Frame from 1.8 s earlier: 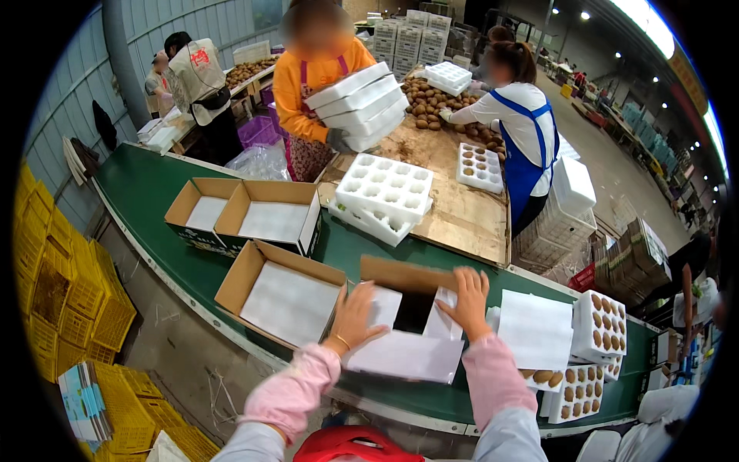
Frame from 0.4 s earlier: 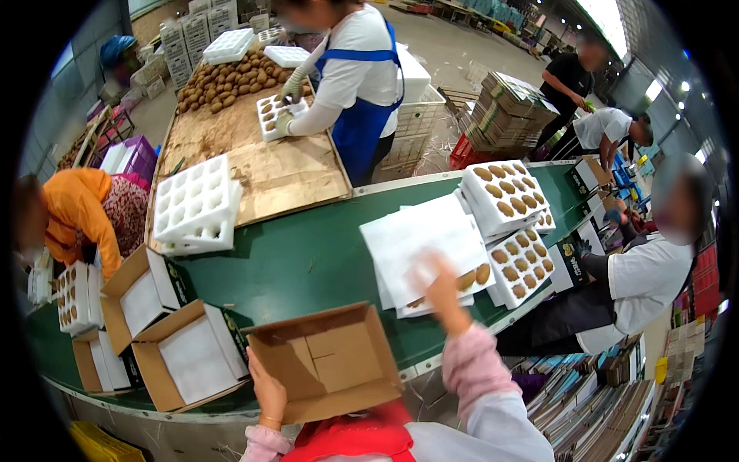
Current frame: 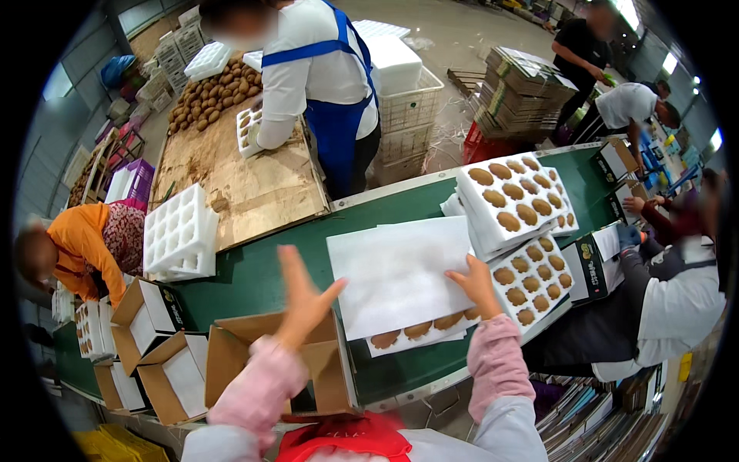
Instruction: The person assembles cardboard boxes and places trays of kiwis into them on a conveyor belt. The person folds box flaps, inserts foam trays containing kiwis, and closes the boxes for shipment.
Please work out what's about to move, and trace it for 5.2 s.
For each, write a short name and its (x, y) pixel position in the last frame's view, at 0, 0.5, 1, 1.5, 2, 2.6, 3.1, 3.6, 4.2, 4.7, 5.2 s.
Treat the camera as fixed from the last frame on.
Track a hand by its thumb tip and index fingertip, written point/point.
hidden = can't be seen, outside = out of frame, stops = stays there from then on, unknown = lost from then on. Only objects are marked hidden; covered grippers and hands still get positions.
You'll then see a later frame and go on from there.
printed cardboard box: (289, 365) (289, 365) (289, 365) (289, 365) (289, 365) (289, 365) (287, 419) (282, 333) (233, 332) stops
white foam liner sheet: (402, 276) (425, 293) (439, 282) (253, 332) (308, 427) (316, 409) (300, 412) (295, 334) (257, 288) stops
printed cardboard box: hidden hidden hidden hidden hidden hidden hidden hidden outside outside (358, 413)
left hand: (338, 281)/(290, 247) (391, 316)/(370, 301) (412, 299)/(383, 277) (200, 345)/(206, 321) (271, 444)/(275, 417) (285, 417)/(269, 407) (298, 430)/(275, 406) (262, 371)/(265, 367) (379, 373)/(387, 351) outside outside/(283, 455)
right hand: (446, 274)/(459, 263) (477, 274)/(474, 276) (499, 260)/(491, 262) (341, 303)/(346, 290) (372, 408)/(370, 386) (358, 395)/(366, 370) (358, 400)/(350, 378) (362, 332)/(363, 329) unknown

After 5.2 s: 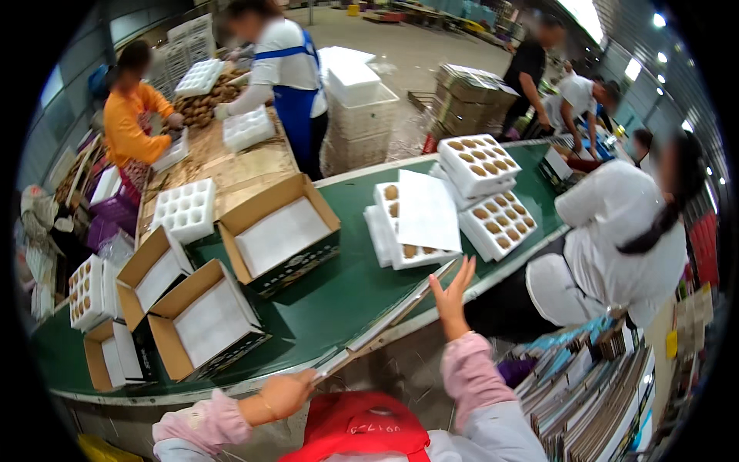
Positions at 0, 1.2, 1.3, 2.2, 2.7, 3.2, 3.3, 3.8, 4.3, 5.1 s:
printed cardboard box: (381, 323) (372, 304) (374, 303) (354, 332) (348, 314) (362, 310) stops
white foam liner sheet: (428, 211) (428, 211) (428, 211) (428, 211) (428, 211) (415, 221) (414, 214) (421, 220) (389, 195) (362, 309)
left hand: (314, 391)/(312, 377) (344, 334)/(329, 314) (346, 319)/(323, 296) (282, 363)/(292, 354) (335, 284)/(322, 268) (388, 227)/(363, 223) (409, 189)/(397, 168) (410, 195)/(405, 199) (348, 205)/(341, 203) (340, 340)/(321, 342)
right hand: (433, 275)/(466, 255) (387, 270)/(386, 256) (395, 268)/(397, 243) (440, 336)/(429, 321) (409, 348)/(401, 346) (421, 251)/(432, 226) (419, 252)/(432, 225) (437, 262)/(435, 264) (448, 224)/(442, 222) (396, 307)/(399, 301)

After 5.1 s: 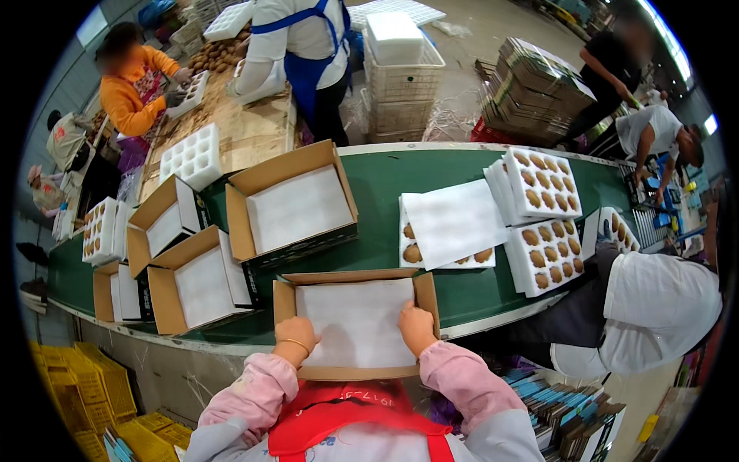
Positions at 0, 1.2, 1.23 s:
left hand: (328, 340)/(308, 334) (417, 339)/(425, 334) (432, 360)/(440, 355)
right hand: (401, 316)/(407, 309) outside outside

